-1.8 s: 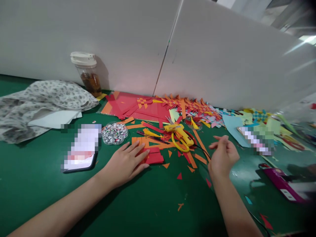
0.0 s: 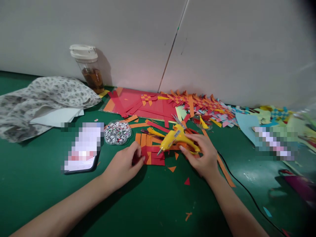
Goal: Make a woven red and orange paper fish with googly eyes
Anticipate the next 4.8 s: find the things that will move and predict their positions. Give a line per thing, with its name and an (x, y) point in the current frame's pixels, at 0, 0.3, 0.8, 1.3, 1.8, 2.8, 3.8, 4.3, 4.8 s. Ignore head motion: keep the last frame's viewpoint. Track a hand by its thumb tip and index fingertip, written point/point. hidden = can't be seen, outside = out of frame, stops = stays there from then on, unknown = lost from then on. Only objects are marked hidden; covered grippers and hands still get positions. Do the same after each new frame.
yellow hot glue gun: (176, 138) (169, 142) (169, 142) (169, 141) (170, 141) (169, 141) (167, 142) (170, 142) (167, 141)
left hand: (142, 157)/(139, 158) (140, 156)/(144, 160) (138, 159)/(150, 163) (139, 158)/(149, 163) (140, 158)/(149, 163) (140, 157)/(149, 161) (144, 163)/(145, 160) stops
right hand: (183, 147)/(186, 136) (177, 150)/(176, 140) (178, 148)/(177, 140) (178, 147)/(177, 141) (183, 147)/(179, 142) (180, 148)/(179, 142) stops

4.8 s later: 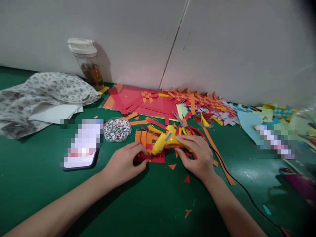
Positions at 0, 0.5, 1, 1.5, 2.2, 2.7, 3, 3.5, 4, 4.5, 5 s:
yellow hot glue gun: (168, 139) (190, 132) stops
left hand: (144, 160)/(146, 158) (144, 161)/(147, 137) (145, 157)/(147, 145) (146, 155)/(149, 150) (148, 162)/(151, 155) (147, 159)/(151, 155) (148, 158)/(150, 156) stops
right hand: (180, 148)/(178, 140) (192, 135)/(198, 127) (166, 172)/(155, 168) (162, 164)/(159, 159) (162, 163)/(159, 161) (165, 162)/(159, 161) (165, 163)/(159, 162) (165, 163)/(159, 162) (157, 164)/(156, 161) (152, 161)/(154, 163) (175, 146)/(176, 148)

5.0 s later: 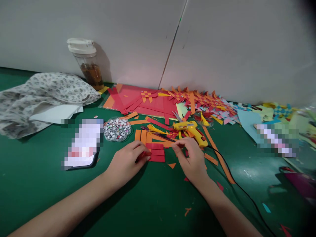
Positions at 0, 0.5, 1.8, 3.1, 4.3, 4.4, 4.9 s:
red and orange woven paper piece: (151, 149) (151, 149) (152, 158) (158, 155) (158, 157) (157, 155) (151, 157)
left hand: (146, 155)/(149, 155) (147, 162)/(152, 160) (148, 161)/(151, 150) (150, 154)/(147, 145) (155, 158)/(155, 155) (154, 156)/(153, 156) (147, 149)/(143, 146)
right hand: (174, 145)/(175, 147) (159, 153)/(170, 154) (163, 158)/(158, 156) (161, 155)/(159, 149) (160, 158)/(168, 143) (158, 162)/(165, 149) (160, 156)/(167, 168)

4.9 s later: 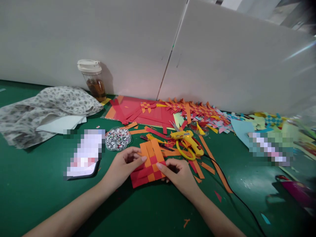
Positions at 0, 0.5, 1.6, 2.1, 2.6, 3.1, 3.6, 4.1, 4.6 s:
red and orange woven paper piece: (150, 166) (152, 179) stops
yellow hot glue gun: (187, 141) (187, 141) (187, 141) (186, 140) (190, 135) (166, 148) (165, 148) (165, 150) (164, 153)
left hand: (146, 158)/(142, 155) (147, 168)/(148, 158) (146, 170)/(141, 168) (145, 174)/(147, 175) (144, 179)/(148, 179) stops
right hand: (158, 165)/(165, 177) (164, 162)/(166, 166) (154, 176)/(149, 169) (185, 145)/(192, 137) (191, 143)/(199, 135) (175, 156)/(175, 150) (177, 155)/(176, 154) (182, 160)/(177, 162) (179, 166)/(177, 169)

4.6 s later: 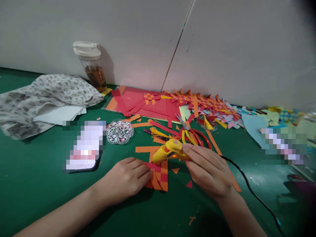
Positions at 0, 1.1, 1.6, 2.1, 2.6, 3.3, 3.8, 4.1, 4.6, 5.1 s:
yellow hot glue gun: (171, 149) (172, 148) (172, 148) (171, 149) (171, 152) (171, 151) (186, 136) (189, 137) stops
right hand: (188, 163)/(185, 167) (187, 160)/(185, 166) (188, 160)/(188, 171) (188, 165)/(189, 175) (187, 165)/(186, 174) (188, 164)/(186, 172) (190, 150)/(197, 156) (193, 143)/(199, 139) (163, 178)/(150, 169) (166, 178)/(152, 172)

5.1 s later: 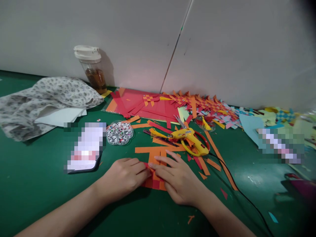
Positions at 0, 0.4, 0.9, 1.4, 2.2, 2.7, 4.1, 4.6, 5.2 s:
red and orange woven paper piece: (155, 173) (156, 173) (155, 170) (156, 188) (149, 172) (149, 172) (147, 170) stops
yellow hot glue gun: (189, 138) (189, 138) (189, 138) (189, 138) (193, 134) (205, 132) (187, 141) (178, 149) (176, 150)
left hand: (146, 174)/(147, 175) (148, 173)/(150, 170) (149, 172)/(147, 166) (158, 190)/(169, 184) (153, 180)/(158, 170) (148, 177)/(161, 166) (143, 177)/(157, 180) (149, 181)/(155, 180) (151, 184)/(155, 182)
right hand: (164, 177)/(151, 172) (167, 168)/(162, 159) (167, 169)/(167, 171) (179, 166)/(180, 162) (196, 140)/(205, 135) (195, 141)/(222, 127) (192, 149)/(196, 130) (185, 156)/(184, 137) (182, 156)/(181, 137)

